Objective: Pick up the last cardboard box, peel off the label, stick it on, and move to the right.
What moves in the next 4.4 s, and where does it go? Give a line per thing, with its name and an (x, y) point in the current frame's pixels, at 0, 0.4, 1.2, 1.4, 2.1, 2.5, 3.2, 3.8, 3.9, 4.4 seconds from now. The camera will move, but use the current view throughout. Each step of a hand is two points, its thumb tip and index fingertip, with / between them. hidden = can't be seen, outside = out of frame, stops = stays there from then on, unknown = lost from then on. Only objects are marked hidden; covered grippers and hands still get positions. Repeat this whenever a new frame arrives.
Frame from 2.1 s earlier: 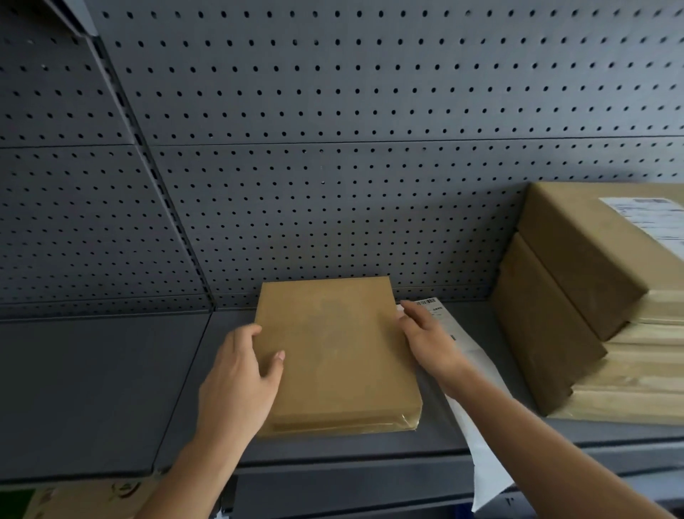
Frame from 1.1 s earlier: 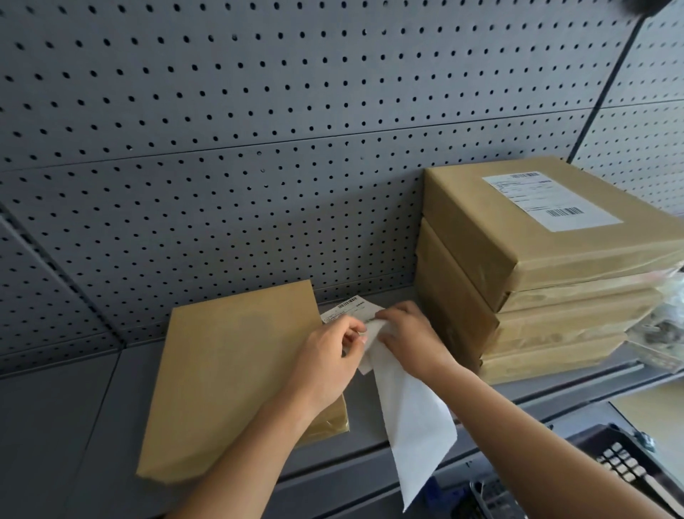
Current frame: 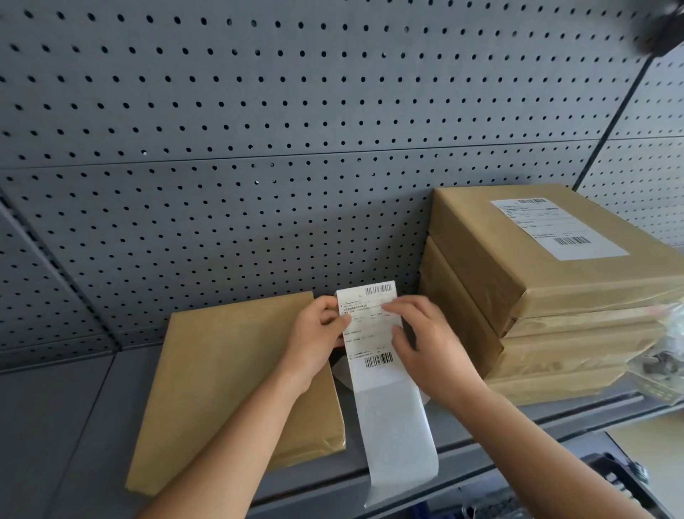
white shipping label: (372, 333) (369, 345) (374, 351) (379, 353) (382, 356) (370, 345) (370, 338) (383, 312) (391, 306) (411, 303)
white backing paper strip: (393, 423) (391, 426) (398, 427) (410, 428) (419, 430) (396, 432) (384, 432) (390, 415) (391, 410) (384, 426)
left hand: (348, 315)/(352, 308) (356, 316)/(363, 305) (347, 304)/(356, 308) (346, 305)/(355, 311) (346, 306)/(355, 314) (338, 304)/(350, 309) (353, 307)/(360, 300) (348, 318)/(359, 316) (349, 323)/(360, 325) (346, 330)/(353, 332)
right hand: (393, 325)/(384, 304) (361, 305)/(352, 293) (357, 305)/(351, 302) (359, 306)/(356, 304) (360, 309)/(355, 307) (378, 309)/(371, 308) (384, 307)/(376, 306) (419, 291)/(410, 286) (426, 284)/(417, 279) (452, 255)/(443, 250)

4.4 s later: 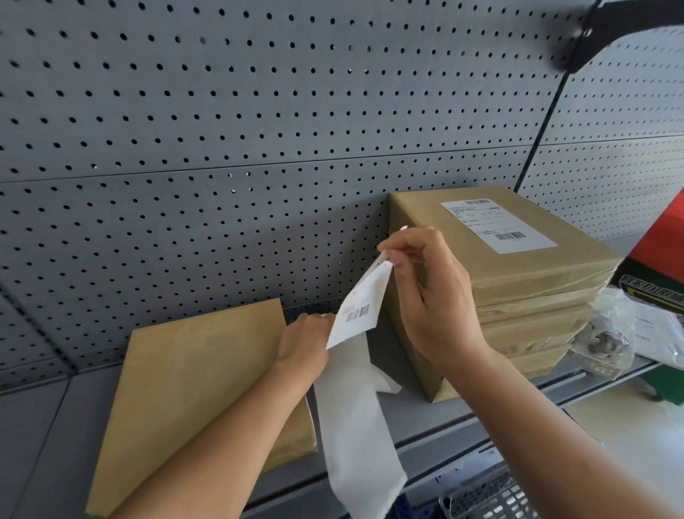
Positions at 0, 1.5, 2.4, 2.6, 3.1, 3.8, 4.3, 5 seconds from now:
white shipping label: (363, 300) (248, 342) (196, 371) (196, 371) (208, 360) (212, 376) stops
left hand: (313, 333)/(321, 335) (226, 325)/(223, 326) (155, 363)/(161, 363) (158, 360)/(163, 361) (164, 353)/(167, 354) (179, 363)/(174, 372) (183, 354)/(170, 333) (179, 362)/(174, 331)
right hand: (400, 253)/(392, 249) (248, 291)/(224, 282) (226, 346)/(224, 342) (227, 350)/(219, 349) (237, 334)/(232, 335) (236, 348)/(237, 326) (234, 347)/(236, 328) (224, 358)/(229, 328)

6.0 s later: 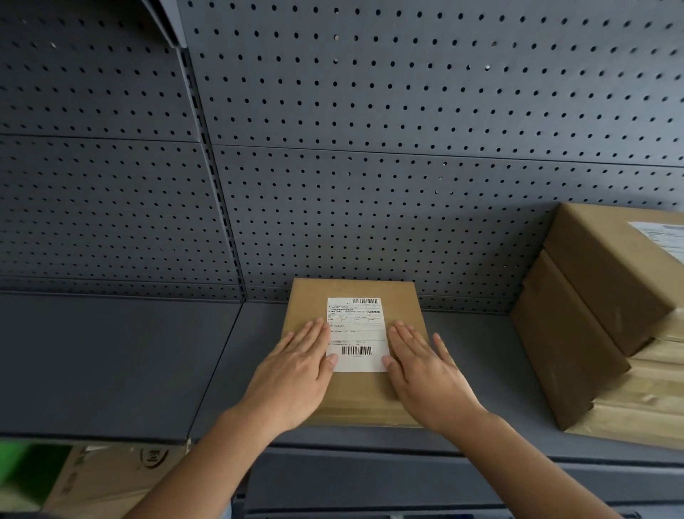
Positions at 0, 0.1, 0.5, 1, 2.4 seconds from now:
brown cardboard box: (356, 346) (356, 346) (356, 346) (357, 348) outside
white shipping label: (357, 333) (357, 333) (357, 334) (358, 334) outside
left hand: (339, 354)/(333, 316) (351, 371)/(350, 328) (336, 392)/(335, 348) (289, 362)/(276, 347) outside/(679, 189)
right hand: (385, 356)/(387, 323) (373, 370)/(369, 335) (383, 397)/(382, 364) (419, 369)/(436, 346) outside

